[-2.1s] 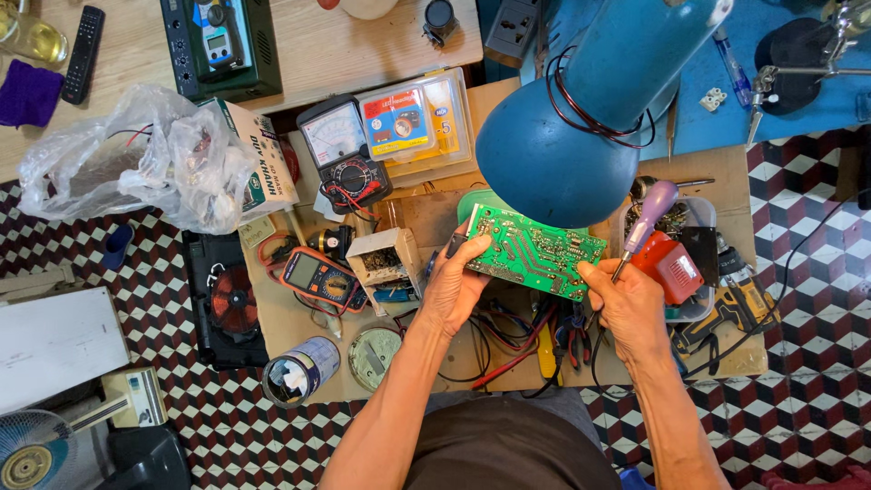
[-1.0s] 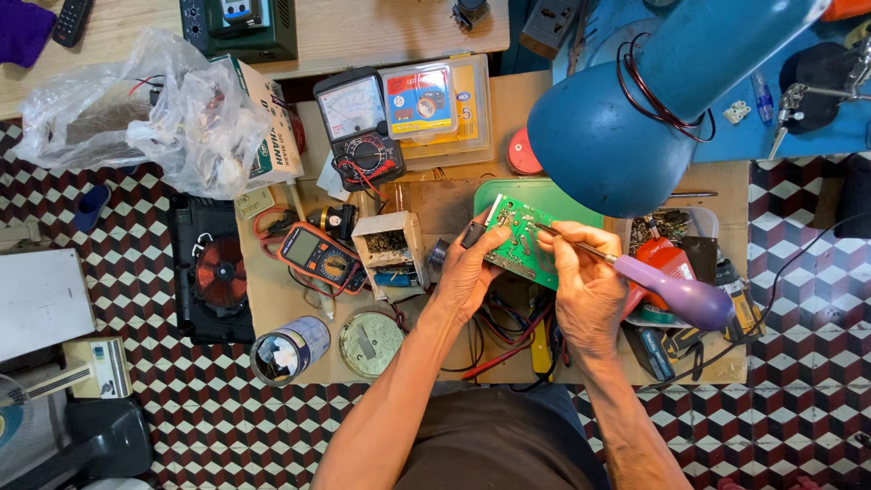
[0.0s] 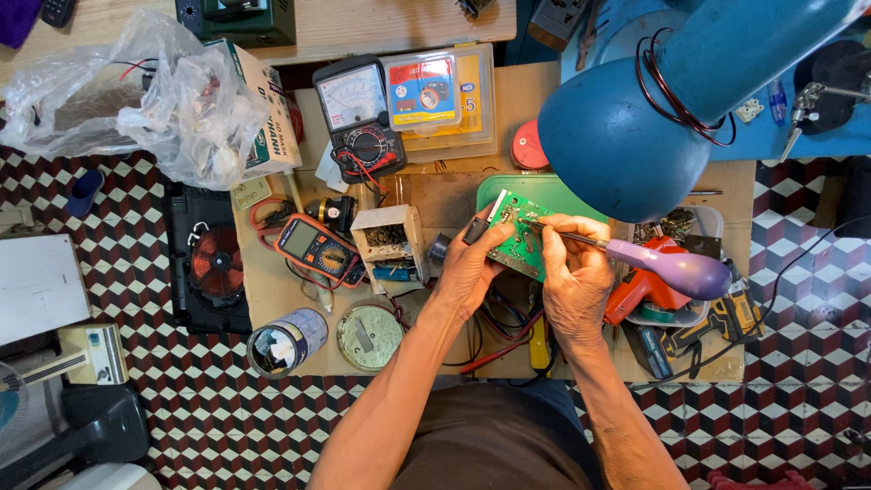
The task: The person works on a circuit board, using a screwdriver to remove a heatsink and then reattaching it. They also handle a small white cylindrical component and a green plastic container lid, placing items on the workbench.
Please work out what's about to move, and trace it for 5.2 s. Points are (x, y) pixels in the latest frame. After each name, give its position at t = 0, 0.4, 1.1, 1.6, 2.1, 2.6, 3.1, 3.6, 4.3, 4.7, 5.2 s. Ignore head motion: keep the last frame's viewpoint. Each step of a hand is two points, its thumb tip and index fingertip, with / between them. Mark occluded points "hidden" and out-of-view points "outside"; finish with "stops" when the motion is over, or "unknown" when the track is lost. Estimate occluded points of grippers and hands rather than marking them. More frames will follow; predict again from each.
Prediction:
purple-handled screwdriver: (631, 253) (621, 252) (602, 250) (606, 243) (616, 240) (618, 240) (608, 245) (606, 248) (608, 244) (617, 238) (613, 236)
left hand: (506, 229)/(504, 201) (505, 230)/(505, 204) (505, 230)/(505, 204) (505, 231)/(505, 205) (506, 233)/(505, 205) (506, 233)/(504, 205) (509, 237)/(506, 206) (512, 244)/(507, 205) stops
right hand: (549, 233)/(559, 224) (545, 233)/(555, 227) (534, 231)/(542, 218) (534, 229)/(543, 221) (540, 227)/(550, 224) stops

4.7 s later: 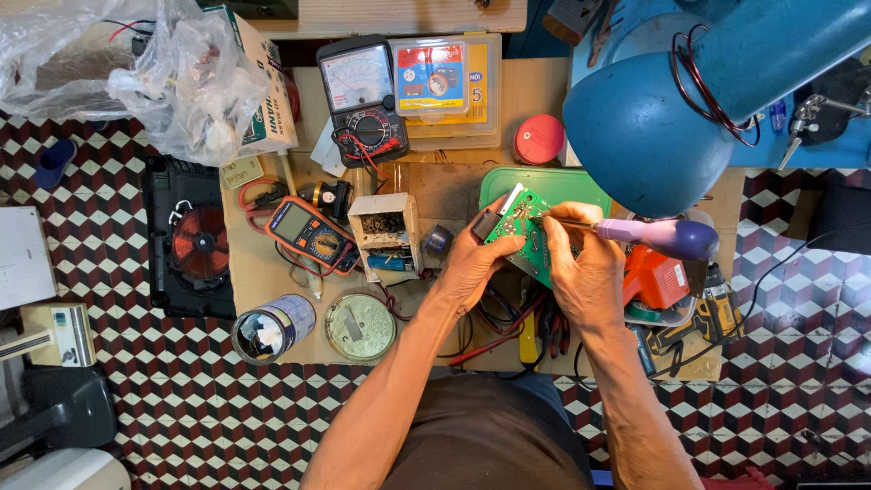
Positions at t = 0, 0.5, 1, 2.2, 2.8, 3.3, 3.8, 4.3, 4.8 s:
purple-handled screwdriver: (626, 230) (623, 228) (617, 244) (613, 239) (628, 252) (636, 263) (824, 328) (546, 374) hidden
right hand: (549, 223)/(557, 212) (544, 219)/(558, 214) (544, 223)/(556, 219) (546, 222)/(555, 217) (550, 224)/(558, 221) (557, 227)/(563, 222) (733, 315)/(706, 304) (555, 398)/(555, 396) (496, 284)/(497, 263)

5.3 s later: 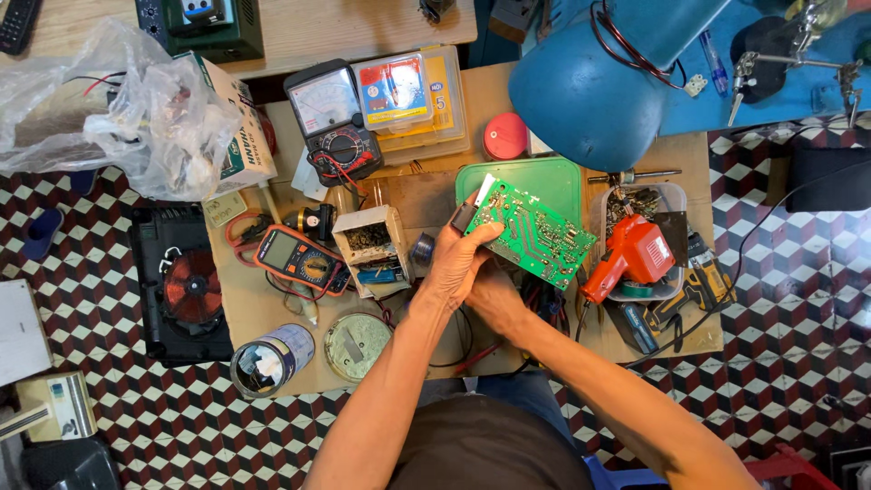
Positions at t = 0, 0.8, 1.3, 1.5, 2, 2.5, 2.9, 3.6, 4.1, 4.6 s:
green circuit board: (529, 231) (524, 228) (520, 227) (521, 229) (528, 235) (525, 235) (523, 234) (531, 243) (572, 261) (576, 261)
silver aluminum heatsink: (483, 191) (486, 189) (487, 188) (488, 188) (482, 190) (480, 190) (483, 189) (495, 196) (514, 198) (515, 200)
left hand: (497, 227)/(489, 188) (498, 227)/(491, 189) (498, 229)/(491, 187) (498, 228)/(491, 188) (494, 229)/(489, 188) (493, 228)/(486, 189) (495, 228)/(488, 188) (445, 194)/(489, 188) (473, 195)/(490, 192) (471, 201)/(494, 193)
right hand: (466, 287)/(461, 269) (510, 223)/(517, 204) (505, 212)/(511, 206) (508, 211)/(516, 205) (605, 136)/(610, 151) (602, 111)/(594, 126) (534, 238)/(571, 187) (521, 283)/(562, 215) (558, 295)/(604, 229) (560, 294)/(609, 228)

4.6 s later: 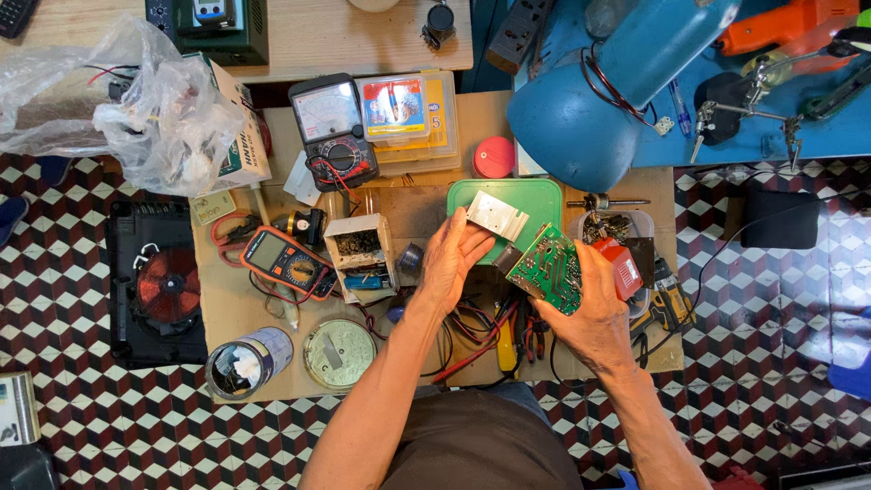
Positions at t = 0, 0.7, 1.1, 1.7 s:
green circuit board: (551, 271) (571, 272) (576, 275) (576, 278)
right hand: (536, 302)/(581, 241) (548, 311)/(597, 248) (554, 315)/(597, 254) (553, 317)/(598, 253)

